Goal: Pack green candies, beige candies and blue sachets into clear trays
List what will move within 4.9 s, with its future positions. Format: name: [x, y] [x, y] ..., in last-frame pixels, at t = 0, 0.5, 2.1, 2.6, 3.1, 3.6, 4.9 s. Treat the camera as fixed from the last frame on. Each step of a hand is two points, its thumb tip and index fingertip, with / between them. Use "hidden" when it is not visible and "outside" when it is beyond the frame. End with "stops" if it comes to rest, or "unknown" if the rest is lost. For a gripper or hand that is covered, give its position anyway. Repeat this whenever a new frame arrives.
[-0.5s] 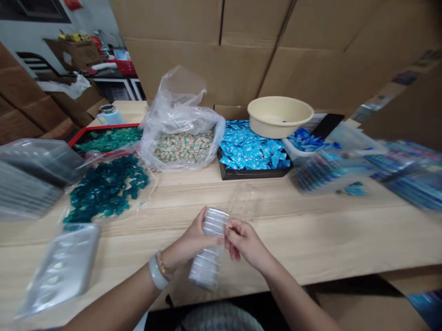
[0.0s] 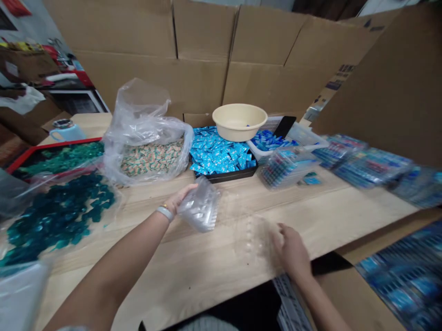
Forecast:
stack of empty clear trays: [199, 205] [198, 206] [168, 279] [169, 271] [161, 230] [152, 278] [140, 290]
clear plastic tray: [257, 241] [247, 218] [257, 228] stops
clear plastic tray: hidden hidden hidden [194, 276] [213, 246] stops
left hand: [200, 185]/[206, 192] [213, 190]/[214, 189] [173, 263]/[175, 225] [164, 268]/[161, 230] [163, 225]/[170, 217] [141, 281]/[145, 230] [117, 291]/[121, 236]
right hand: [270, 233]/[271, 227] [244, 219]/[248, 208] [173, 246]/[182, 244] [200, 257]/[205, 264] [216, 254]/[221, 254] [140, 261]/[149, 259] [113, 263]/[129, 261]

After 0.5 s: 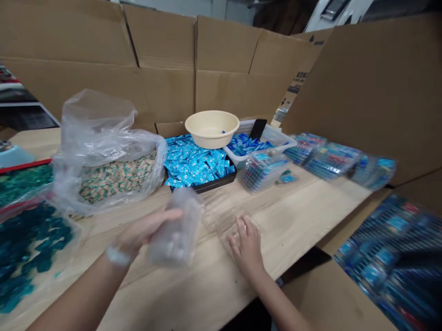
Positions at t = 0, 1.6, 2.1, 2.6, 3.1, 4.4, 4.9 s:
stack of empty clear trays: [176, 228] [143, 330] [145, 319] [133, 266] outside outside hidden
clear plastic tray: [231, 230] [242, 239] stops
clear plastic tray: hidden hidden [173, 319] [197, 270] stops
left hand: [185, 213]/[189, 209] [137, 323]/[145, 261] outside/[125, 274] [125, 269]/[136, 254] outside/[102, 279] outside/[67, 297] unknown
right hand: [225, 237]/[229, 223] [136, 298]/[151, 289] [172, 305]/[181, 309] [194, 291]/[202, 287] outside/[101, 328] outside outside

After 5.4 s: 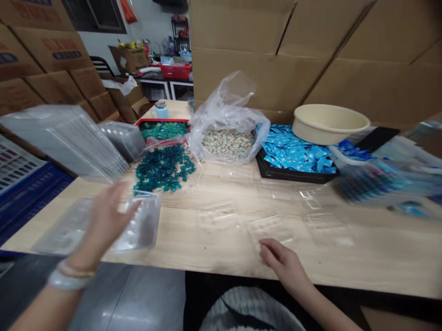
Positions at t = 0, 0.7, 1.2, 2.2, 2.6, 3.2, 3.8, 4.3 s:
clear plastic tray: [271, 234] [278, 229] [283, 229] stops
clear plastic tray: [227, 180] [240, 181] [236, 186] stops
clear plastic tray: [218, 221] [235, 222] stops
right hand: [258, 246]/[255, 242] [278, 209]/[277, 196] [263, 172]/[257, 172] [236, 163]/[235, 164] [229, 144]/[229, 145] [227, 149]/[225, 143] [250, 133]/[246, 130] [293, 157]/[291, 155]

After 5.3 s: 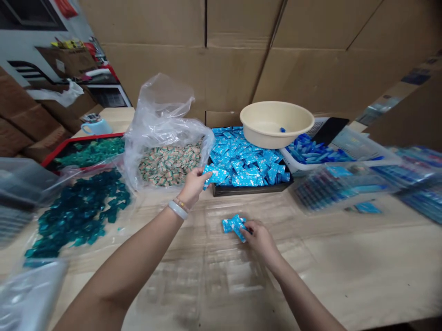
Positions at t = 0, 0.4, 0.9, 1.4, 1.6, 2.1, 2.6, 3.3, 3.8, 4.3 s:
blue sachet: [240, 229] [285, 213] [282, 215] stops
blue sachet: [215, 175] [235, 207] [299, 231] [301, 262] stops
blue sachet: [209, 177] [228, 212] [242, 233] [244, 263] [247, 269] [243, 273] stops
left hand: [214, 172]/[210, 173] [234, 208]/[229, 207] [256, 235]/[254, 234] [248, 285]/[255, 279] [252, 310]/[257, 284] [185, 232]/[184, 221] [206, 258]/[210, 234] [277, 206]/[277, 195] [249, 179]/[246, 177] [183, 316]/[189, 305]
right hand: [244, 228]/[243, 231] [292, 209]/[288, 211] [308, 234]/[305, 233] [319, 265]/[310, 263] [321, 265]/[308, 260] [196, 225]/[192, 225] [250, 246]/[251, 228] [303, 267]/[307, 248] [272, 219]/[266, 209] outside/[225, 319]

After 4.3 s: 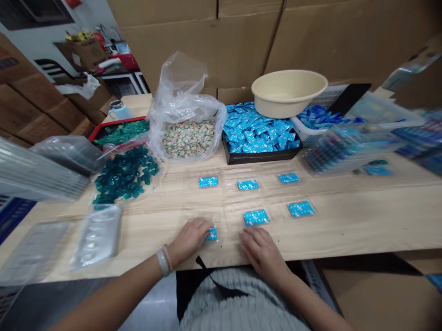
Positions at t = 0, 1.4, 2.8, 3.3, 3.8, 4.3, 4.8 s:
stack of filled clear trays: [349, 150] hidden [367, 158] stops
clear tray with green candies and sachet: [376, 168] [381, 160] [424, 188] stops
blue sachet: [211, 234] hidden hidden hidden hidden hidden [215, 226]
blue pen-shaped candy tube: hidden hidden hidden [331, 109] [304, 139] [282, 165] [282, 166]
blue pen-shaped candy tube: hidden hidden hidden [336, 102] [306, 137] [281, 165] [246, 170]
blue pen-shaped candy tube: hidden hidden hidden [342, 92] [309, 129] [283, 158] [243, 164]
blue pen-shaped candy tube: hidden hidden hidden [398, 84] [356, 186] [322, 192] [295, 196]
blue pen-shaped candy tube: hidden hidden hidden [430, 45] [400, 147] [379, 169] [335, 175]
blue pen-shaped candy tube: hidden hidden hidden [410, 72] [383, 158] [363, 181] [342, 179]
right hand: [247, 247]/[241, 236] [368, 161]/[373, 156] [361, 113]/[355, 114] [401, 67]/[391, 75] [373, 149]/[361, 159] [352, 171]/[346, 176] [333, 177]/[327, 177]

